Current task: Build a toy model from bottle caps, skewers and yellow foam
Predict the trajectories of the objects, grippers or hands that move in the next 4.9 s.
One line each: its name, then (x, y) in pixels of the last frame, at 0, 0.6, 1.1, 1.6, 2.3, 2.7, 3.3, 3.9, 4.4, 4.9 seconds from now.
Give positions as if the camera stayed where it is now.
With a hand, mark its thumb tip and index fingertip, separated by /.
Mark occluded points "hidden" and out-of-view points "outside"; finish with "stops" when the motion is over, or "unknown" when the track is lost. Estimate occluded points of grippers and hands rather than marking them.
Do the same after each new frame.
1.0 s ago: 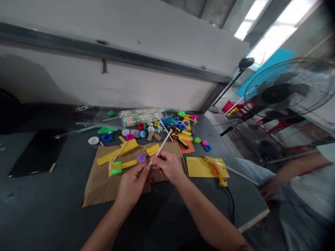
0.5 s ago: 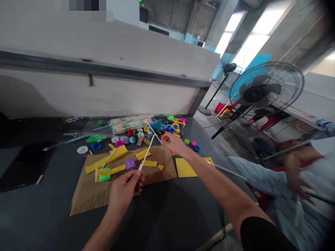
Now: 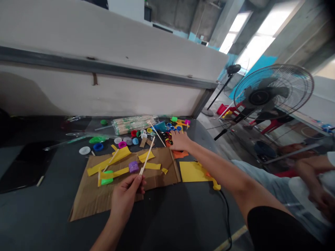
long wooden skewer: (148, 155) (149, 158) (149, 157) (153, 157) (160, 162) stops
yellow and black pliers: (169, 139) (184, 141) (184, 137) (170, 190) (169, 190) (169, 193) stops
short wooden stick pieces: (141, 172) (143, 174) (142, 174) (143, 174) (148, 176) (148, 176) (148, 175) (147, 173) stops
left hand: (144, 175)/(145, 177) (144, 178)/(146, 181) (144, 178)/(145, 180) (145, 177)/(146, 180) (146, 181)/(150, 184) (147, 181)/(150, 183) (145, 179)/(148, 177) stops
right hand: (170, 147)/(171, 132) (189, 142)/(183, 141) (181, 138)/(180, 138) (172, 202)/(168, 195) (171, 201)/(165, 196) (171, 202)/(165, 197) (167, 202)/(162, 196) stops

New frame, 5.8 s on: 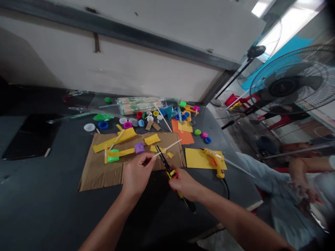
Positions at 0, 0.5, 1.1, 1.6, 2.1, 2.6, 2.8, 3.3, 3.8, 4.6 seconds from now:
long wooden skewer: (167, 149) (167, 147) (166, 142) (165, 142) (167, 144) (167, 145) (165, 144) (166, 146) (154, 131) (154, 131)
yellow and black pliers: (173, 174) (172, 172) (171, 165) (171, 163) (170, 166) (170, 167) (169, 164) (168, 165) (177, 156) (176, 135)
short wooden stick pieces: (155, 155) (154, 154) (154, 146) (155, 148) hidden hidden hidden hidden (153, 145) (151, 148)
left hand: (154, 157)/(156, 157) (155, 156)/(156, 157) (156, 148)/(156, 150) (155, 148)/(156, 152) (156, 150)/(156, 153) (155, 149)/(156, 152) (154, 150)/(156, 153) (154, 150)/(155, 154) (155, 147)/(153, 151) (153, 151)/(154, 155)
right hand: (171, 184)/(168, 178) (168, 181)/(165, 176) (167, 174)/(169, 174) (165, 171)/(168, 173) (167, 176)/(168, 173) (165, 175)/(167, 176) (165, 171)/(164, 174) (165, 175)/(167, 172) (171, 162)/(170, 156) (160, 146)/(158, 143)

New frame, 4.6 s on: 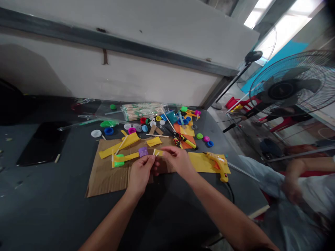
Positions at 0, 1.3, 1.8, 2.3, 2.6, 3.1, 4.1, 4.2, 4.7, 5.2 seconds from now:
short wooden stick pieces: (155, 153) (157, 156) (157, 158) stops
left hand: (157, 155)/(158, 160) (159, 159)/(157, 168) (159, 161)/(156, 170) (159, 160)/(158, 167) (157, 160)/(158, 160) (153, 163)/(157, 166) (159, 161)/(160, 168) (159, 161)/(159, 170) (159, 162)/(158, 170) (158, 162)/(157, 171)
right hand: (164, 151)/(162, 148) (156, 155)/(155, 154) (158, 157)/(157, 154) (160, 157)/(158, 156) (158, 157)/(157, 157) (161, 159)/(158, 160) (160, 157)/(159, 157) (160, 157)/(160, 157) (158, 159)/(157, 156) (158, 160)/(157, 159)

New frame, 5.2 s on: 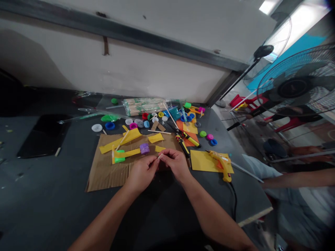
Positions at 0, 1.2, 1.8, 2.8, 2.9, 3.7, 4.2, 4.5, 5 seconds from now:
long wooden skewer: (160, 132) (169, 146) (168, 149) stops
right hand: (159, 156)/(159, 156) (164, 152)/(166, 153) (160, 157)/(160, 154) (161, 156)/(162, 155) (161, 156)/(162, 155) (163, 153)/(164, 155) stops

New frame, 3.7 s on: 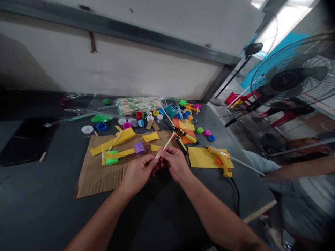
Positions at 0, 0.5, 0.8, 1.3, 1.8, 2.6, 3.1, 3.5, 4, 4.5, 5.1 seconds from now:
long wooden skewer: (166, 146) (165, 146) (166, 146) (166, 147) (167, 147) (163, 145) (159, 142) (158, 140) (160, 142) (158, 139) (167, 145)
yellow and black pliers: (180, 135) (180, 135) (180, 135) (180, 135) (180, 135) (180, 135) (182, 133) (183, 177) (175, 176) (181, 147) (182, 147)
short wooden stick pieces: (158, 156) (157, 155) (157, 156) (157, 156) (157, 157) (155, 154) (151, 152) (150, 150) (151, 153) (151, 151) (158, 158)
left hand: (159, 159)/(159, 167) (158, 159)/(158, 167) (159, 159)/(157, 168) (158, 159)/(156, 168) (159, 158)/(157, 168) (156, 157)/(155, 166) (153, 155)/(155, 162) (151, 153)/(153, 160) (152, 155)/(153, 162) (154, 155)/(155, 162) (161, 161)/(161, 170)
right hand: (159, 151)/(160, 153) (160, 150)/(158, 151) (157, 152)/(157, 152) (159, 151)/(157, 152) (158, 153)/(158, 153) (172, 142)/(174, 138) (183, 144)/(188, 132) (187, 192)/(181, 182) (174, 186)/(171, 182) (181, 159)/(187, 147) (157, 154)/(157, 157)

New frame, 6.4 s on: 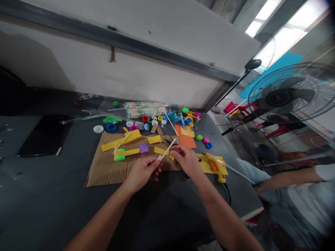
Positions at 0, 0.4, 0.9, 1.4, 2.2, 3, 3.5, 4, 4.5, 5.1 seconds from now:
yellow and black pliers: (180, 151) (178, 151) (181, 178) (174, 175) (174, 177) (172, 175) stops
left hand: (163, 161)/(161, 168) (159, 158)/(160, 163) (157, 158)/(158, 163) (155, 160)/(157, 166) (156, 160)/(158, 164) (159, 156)/(157, 163) (158, 159)/(155, 166) (159, 157)/(158, 164) (159, 156)/(157, 163) (160, 158)/(157, 165)
right hand: (170, 154)/(172, 152) (179, 161)/(185, 146) (183, 188)/(174, 179) (175, 183)/(170, 180) (175, 186)/(169, 179) (173, 187)/(169, 181) (173, 188)/(169, 182) (176, 188)/(174, 184) (173, 185)/(168, 180) (174, 186)/(168, 178)

